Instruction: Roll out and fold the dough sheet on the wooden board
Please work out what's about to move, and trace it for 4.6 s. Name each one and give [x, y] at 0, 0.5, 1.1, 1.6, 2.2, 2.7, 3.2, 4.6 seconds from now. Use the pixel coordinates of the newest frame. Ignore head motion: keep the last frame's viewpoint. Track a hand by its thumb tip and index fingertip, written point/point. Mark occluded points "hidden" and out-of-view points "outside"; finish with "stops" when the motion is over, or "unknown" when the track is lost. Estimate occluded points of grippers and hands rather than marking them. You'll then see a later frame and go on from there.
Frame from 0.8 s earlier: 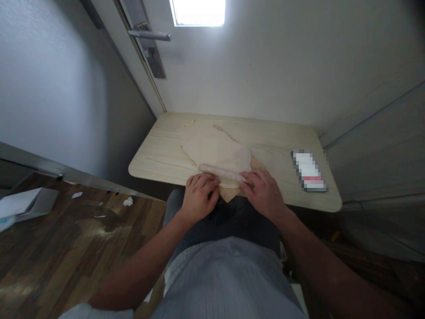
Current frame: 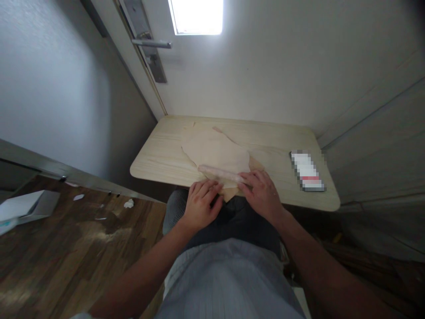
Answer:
wooden rolling pin: [228, 175] [225, 180] [221, 184] [227, 185] [252, 171] [267, 156] [266, 160] [266, 160]
wooden cutting board: [229, 167] [229, 167] [229, 167] [229, 167] [225, 167] [224, 168] [221, 170] [221, 170]
left hand: [222, 198]/[224, 188] [214, 188]/[214, 175] [211, 178]/[214, 170] [208, 182]/[208, 168] [226, 203]/[238, 189] [197, 204]/[210, 191] [201, 191]/[201, 178] [223, 168]/[219, 172]
right hand: [240, 183]/[239, 176] [239, 189]/[236, 180] [240, 198]/[235, 187] [241, 200]/[238, 190] [262, 186]/[260, 180] [271, 166]/[274, 161] [247, 165]/[248, 169] [228, 167]/[223, 167]

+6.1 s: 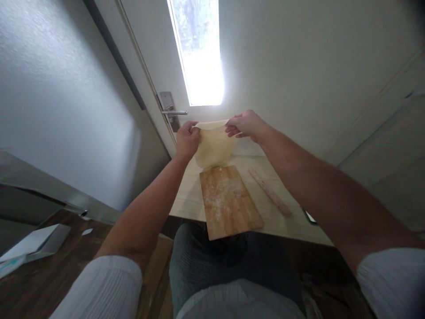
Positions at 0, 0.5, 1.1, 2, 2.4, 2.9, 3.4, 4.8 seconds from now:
pale dough sheet: [214, 145] [227, 188] [233, 213] [228, 204] [229, 210] [226, 208] [226, 202] [227, 192]
wooden rolling pin: [269, 191] [269, 191] [269, 191] [269, 191] [269, 191] [269, 191] [269, 191] [225, 202]
left hand: [198, 130]/[201, 128] [212, 190]/[218, 185] [231, 268]/[238, 264] [214, 249]/[210, 244] [217, 241]/[220, 247] [204, 231]/[206, 237] [214, 222]/[212, 223] [216, 191]/[215, 183]
right hand: [226, 126]/[227, 128] [251, 181]/[250, 188] [265, 264]/[260, 259] [259, 240]/[263, 243] [253, 236]/[251, 241] [249, 240]/[246, 248] [250, 223]/[251, 223] [233, 205]/[233, 194]

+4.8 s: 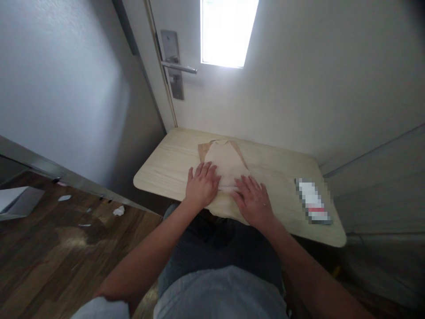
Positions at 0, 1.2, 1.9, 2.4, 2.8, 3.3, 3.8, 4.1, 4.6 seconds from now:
wooden rolling pin: [227, 189] [226, 185] [238, 179] [233, 171] [228, 170] [235, 177] [230, 191] [228, 185] [224, 168]
left hand: [218, 176]/[217, 166] [218, 176]/[215, 168] [238, 187]/[232, 180] [228, 169]/[224, 158] [222, 160]/[219, 153] [228, 176]/[222, 163] [215, 185]/[212, 173] [213, 178]/[209, 165] [214, 158]/[210, 149]
right hand: [234, 192]/[235, 180] [233, 186]/[237, 172] [250, 169]/[251, 163] [238, 155]/[239, 150] [232, 148]/[237, 146] [244, 166]/[250, 160] [244, 192]/[252, 181] [240, 181]/[248, 171] [232, 159]/[238, 150]

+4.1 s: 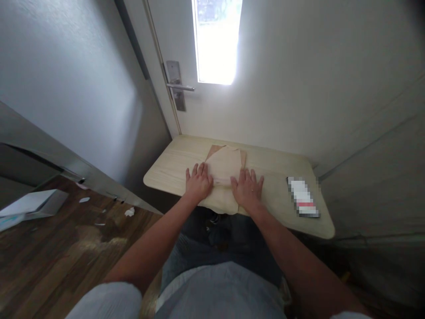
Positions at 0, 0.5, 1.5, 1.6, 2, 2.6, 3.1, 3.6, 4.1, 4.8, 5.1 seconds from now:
wooden rolling pin: [222, 183] [220, 169] [220, 174] [221, 175] [218, 171] [216, 163] [219, 164] [216, 161] [212, 156] [212, 156] [216, 167]
left hand: [210, 176]/[207, 166] [211, 160]/[209, 153] [210, 165]/[208, 162] [210, 168]/[209, 164] [213, 162]/[210, 156] [209, 147]/[207, 146] [212, 159]/[210, 155] [212, 156]/[207, 150] [207, 147]/[205, 145] [208, 148]/[207, 144] [213, 167]/[213, 158]
right hand: [233, 179]/[241, 170] [228, 161]/[233, 152] [230, 166]/[235, 161] [230, 170]/[235, 163] [222, 160]/[228, 153] [219, 142]/[225, 140] [224, 162]/[228, 155] [218, 150]/[222, 144] [214, 142]/[218, 139] [215, 143]/[219, 140] [221, 162]/[225, 154]

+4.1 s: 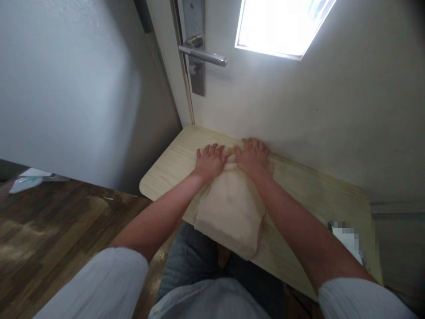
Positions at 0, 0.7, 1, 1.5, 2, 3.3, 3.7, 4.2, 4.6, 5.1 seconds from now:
pale dough sheet: [230, 205] [230, 205] [230, 205] [230, 205] [245, 213] [248, 214] stops
wooden rolling pin: [230, 166] [232, 167] [234, 188] [246, 197] [262, 205] [256, 183] [257, 180] [259, 176] [260, 177] [256, 187]
wooden cutting board: [231, 198] [231, 198] [231, 198] [231, 198] [245, 206] stops
left hand: [227, 155]/[224, 147] [229, 157]/[227, 149] [232, 191]/[233, 174] [217, 197]/[213, 178] [233, 241]/[231, 214] [257, 164]/[257, 157] [261, 159]/[255, 159] [265, 149]/[254, 153] [264, 151]/[256, 151] [256, 174]/[253, 164]
right hand: [238, 147]/[243, 141] [239, 149]/[244, 144] [243, 183]/[250, 170] [255, 210]/[258, 205] [271, 220]/[273, 214] [269, 175]/[274, 171] [274, 169]/[276, 170] [281, 161]/[281, 165] [279, 163]/[279, 167] [271, 184]/[272, 180]

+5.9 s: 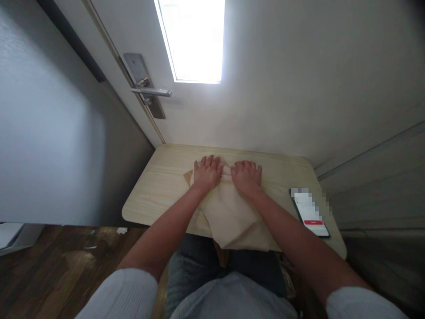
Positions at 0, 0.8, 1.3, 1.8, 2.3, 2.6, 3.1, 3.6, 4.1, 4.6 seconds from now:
wooden rolling pin: [226, 176] [228, 169] [228, 167] [228, 169] [225, 175] [223, 185] [216, 201] [205, 199] [202, 192] [200, 191]
left hand: [222, 166]/[219, 159] [224, 150]/[219, 156] [224, 145]/[219, 152] [223, 148]/[220, 149] [220, 162]/[219, 152] [216, 182]/[214, 170] [207, 211]/[206, 204] [201, 206]/[197, 193] [192, 191]/[188, 180] [189, 189]/[187, 181]
right hand: [234, 167]/[237, 167] [236, 153]/[239, 155] [237, 151]/[239, 152] [235, 154]/[239, 153] [231, 166]/[236, 162] [226, 187]/[232, 174] [227, 191]/[228, 182] [208, 177]/[211, 167] [197, 165]/[202, 155] [195, 161]/[203, 152]

